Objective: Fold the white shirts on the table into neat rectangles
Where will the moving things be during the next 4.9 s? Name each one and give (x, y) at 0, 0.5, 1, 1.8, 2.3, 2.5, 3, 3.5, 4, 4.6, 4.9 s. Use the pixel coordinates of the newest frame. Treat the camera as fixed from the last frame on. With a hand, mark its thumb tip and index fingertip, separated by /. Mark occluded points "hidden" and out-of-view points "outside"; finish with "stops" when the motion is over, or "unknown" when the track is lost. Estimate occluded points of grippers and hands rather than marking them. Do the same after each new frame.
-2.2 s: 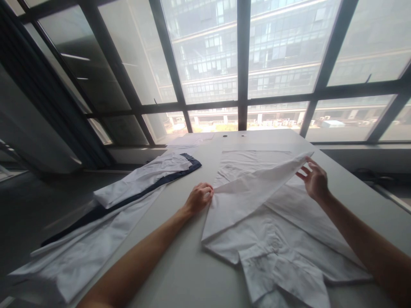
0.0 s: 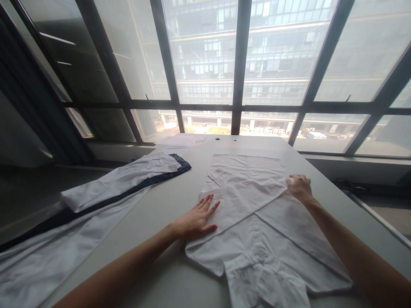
left hand: (217, 228)/(220, 202) (217, 228)/(222, 209) (203, 199)/(207, 193) (208, 202)/(214, 193) (217, 231)/(225, 212) (217, 246)/(229, 225) unknown
right hand: (285, 178)/(287, 179) (262, 188)/(262, 180) (226, 199)/(224, 183) (216, 211)/(216, 195) (229, 196)/(230, 184) (236, 190)/(241, 181) (261, 182)/(266, 177) (268, 182)/(273, 176) (277, 179)/(284, 177) (270, 183)/(269, 177) (273, 180)/(276, 175)

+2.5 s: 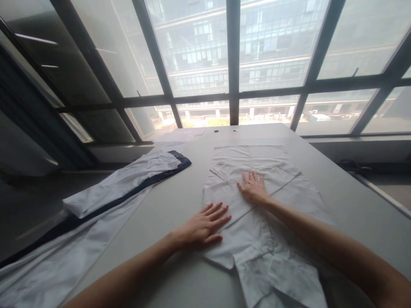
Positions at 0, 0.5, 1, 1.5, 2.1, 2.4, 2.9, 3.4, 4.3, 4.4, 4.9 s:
right hand: (238, 183)/(243, 172) (264, 172)/(269, 166) (271, 171)/(276, 165) (280, 168)/(287, 165) (273, 172)/(272, 166) (276, 170)/(278, 163) (281, 171)/(283, 164) (278, 172)/(277, 167) (304, 160)/(292, 158) (303, 160)/(290, 158) (298, 159)/(287, 160)

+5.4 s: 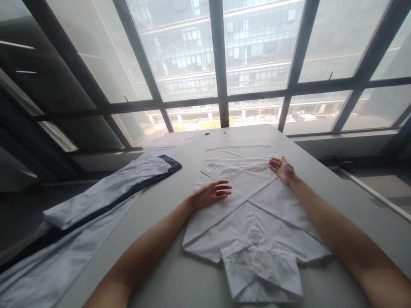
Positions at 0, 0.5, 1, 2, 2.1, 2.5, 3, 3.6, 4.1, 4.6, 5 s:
white long-sleeved shirt: (246, 197) (246, 197) (246, 197) (246, 197) (246, 197) (246, 197) (245, 195) (238, 186) (237, 185) stops
left hand: (221, 182)/(230, 183) (222, 208)/(235, 217) (219, 208)/(224, 221) (227, 192)/(233, 188) (226, 193)/(233, 190) (223, 194)/(231, 185) (231, 202)/(234, 190) (225, 189)/(227, 181) (223, 191)/(224, 182) (224, 192)/(224, 182) unknown
right hand: (283, 157)/(273, 158) (283, 157)/(273, 158) (280, 154)/(266, 155) (283, 163)/(276, 167) (279, 167)/(274, 171) (269, 163)/(264, 166) (260, 202)/(259, 192) (247, 192)/(250, 181) (242, 182)/(244, 171) (253, 173)/(258, 166) (269, 166)/(268, 159)

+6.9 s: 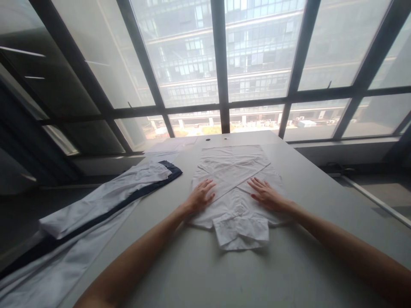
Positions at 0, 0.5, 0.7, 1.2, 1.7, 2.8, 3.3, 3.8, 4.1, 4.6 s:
white long-sleeved shirt: (236, 183) (236, 185) (236, 184) (236, 181) (237, 179) (236, 179) (236, 179) (236, 179) (237, 180) (244, 178)
left hand: (214, 195)/(217, 186) (220, 233)/(232, 222) (223, 225)/(230, 221) (219, 209)/(218, 192) (226, 223)/(231, 204) (227, 233)/(236, 214) (218, 211)/(226, 201) (224, 222)/(229, 210) (204, 195)/(206, 194) (209, 204)/(213, 202)
right hand: (252, 195)/(247, 184) (269, 224)/(253, 216) (262, 229)/(254, 220) (259, 206)/(259, 186) (255, 222)/(244, 204) (271, 191)/(257, 204) (273, 190)/(269, 200) (256, 222)/(250, 221) (253, 220)/(253, 221) (267, 205)/(270, 209)

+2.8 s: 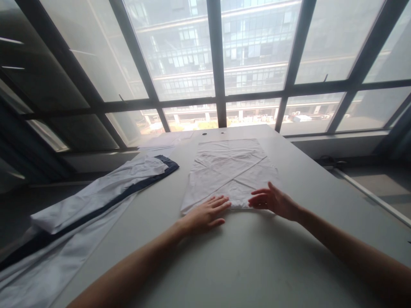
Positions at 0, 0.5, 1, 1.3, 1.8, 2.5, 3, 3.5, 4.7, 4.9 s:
white long-sleeved shirt: (232, 171) (232, 171) (232, 171) (234, 172) (241, 170) (250, 172) (252, 173) (250, 176) (249, 180) (247, 183)
left hand: (224, 222)/(232, 205) (215, 202)/(223, 192) (221, 212)/(226, 201) (200, 187)/(203, 186) (206, 196)/(210, 194) (214, 203)/(222, 194) (200, 191)/(202, 183) (201, 192)/(204, 183) (197, 202)/(200, 192) (195, 221)/(201, 206)
right hand: (267, 182)/(253, 194) (268, 181)/(264, 190) (252, 212)/(246, 211) (249, 209)/(248, 211) (263, 195)/(265, 200) (274, 188)/(277, 194) (258, 200)/(252, 196) (257, 195)/(265, 203) (262, 196)/(257, 186) (267, 197)/(259, 189)

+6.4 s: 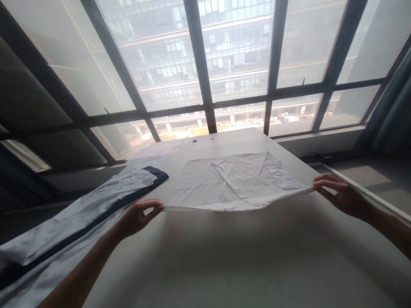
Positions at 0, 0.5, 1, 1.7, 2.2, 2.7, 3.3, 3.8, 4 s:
left hand: (163, 209)/(164, 211) (182, 186)/(180, 190) (182, 183)/(183, 180) (239, 194)/(239, 184) (228, 188)/(227, 181) (198, 195)/(194, 186) (216, 201)/(218, 203) (219, 204)/(214, 212) (217, 202)/(214, 210)
right hand: (317, 190)/(313, 190) (285, 171)/(285, 174) (284, 171)/(286, 171) (246, 197)/(242, 185) (272, 184)/(271, 174) stops

